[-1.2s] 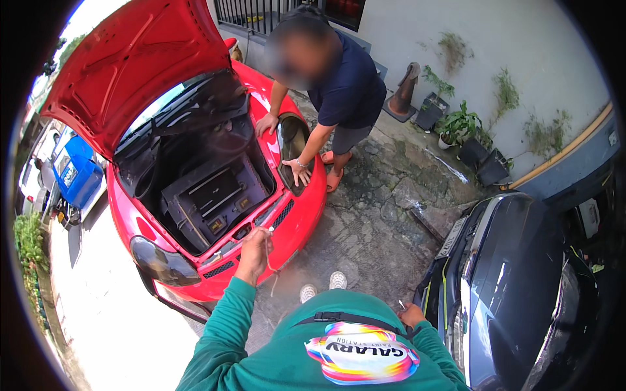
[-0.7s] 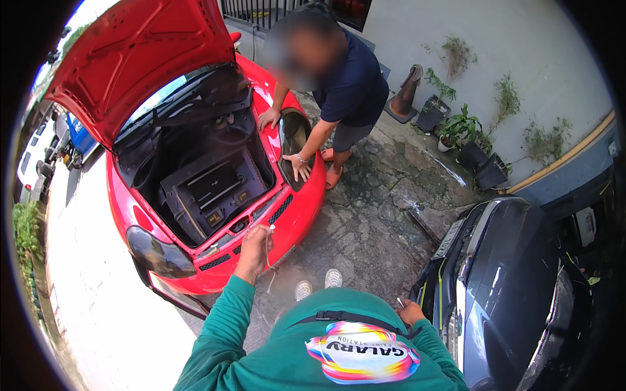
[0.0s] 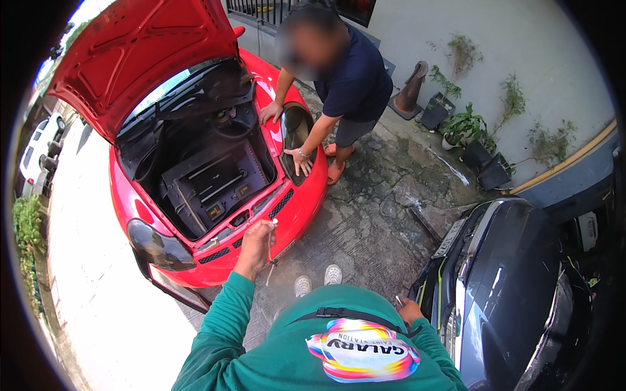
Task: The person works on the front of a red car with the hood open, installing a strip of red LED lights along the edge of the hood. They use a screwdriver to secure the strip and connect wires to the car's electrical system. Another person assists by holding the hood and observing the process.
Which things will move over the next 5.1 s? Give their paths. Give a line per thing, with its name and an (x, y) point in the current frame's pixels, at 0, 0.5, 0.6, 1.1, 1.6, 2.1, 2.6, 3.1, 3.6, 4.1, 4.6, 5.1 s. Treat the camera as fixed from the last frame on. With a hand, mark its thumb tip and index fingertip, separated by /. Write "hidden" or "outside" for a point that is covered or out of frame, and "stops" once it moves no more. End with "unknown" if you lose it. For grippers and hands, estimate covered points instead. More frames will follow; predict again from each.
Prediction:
thin wire with white connector: (270, 248) (272, 249) (272, 249) (272, 249) (271, 249) (263, 273) hidden hidden hidden hidden (526, 145) (559, 179)
small screwdriver: (400, 301) (400, 302) (400, 301) (401, 302) (400, 302) (395, 304) (427, 274) (503, 116) (516, 81) (526, 165) (536, 173) (543, 190)
left hand: (271, 225)/(274, 226) (274, 225)/(276, 224) (274, 224)/(277, 224) (274, 225)/(277, 224) (273, 224)/(276, 223) (278, 253)/(279, 254) (300, 237)/(300, 240) (401, 183)/(398, 184) (439, 122)/(438, 123) (477, 134)/(475, 136) (532, 157)/(531, 158) (566, 191)/(566, 191)
right hand: (395, 309)/(400, 303) (395, 310)/(400, 305) (395, 310)/(400, 304) (395, 310)/(401, 305) (395, 310)/(400, 305) (392, 309)/(395, 305) (428, 281)/(423, 280) (510, 124)/(506, 120) (516, 88)/(515, 86) (524, 165)/(524, 163) (536, 172)/(535, 173) (543, 187)/(542, 188)

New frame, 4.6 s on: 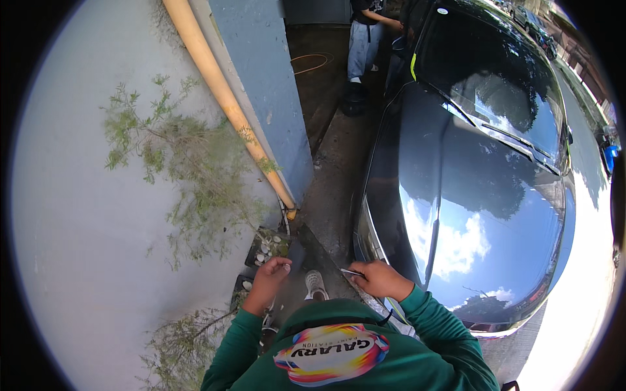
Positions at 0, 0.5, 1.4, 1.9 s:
thin wire with white connector: (273, 301) (302, 143) (316, 66) hidden
small screwdriver: (353, 273) (361, 216) (390, 133) (387, 67)
left hand: (287, 269)/(289, 267) (325, 109)/(325, 109) (332, 43)/(332, 45) (309, 52)/(310, 54)
right hand: (355, 278)/(352, 274) (357, 222)/(355, 221) (384, 130)/(384, 134) (384, 65)/(383, 72)

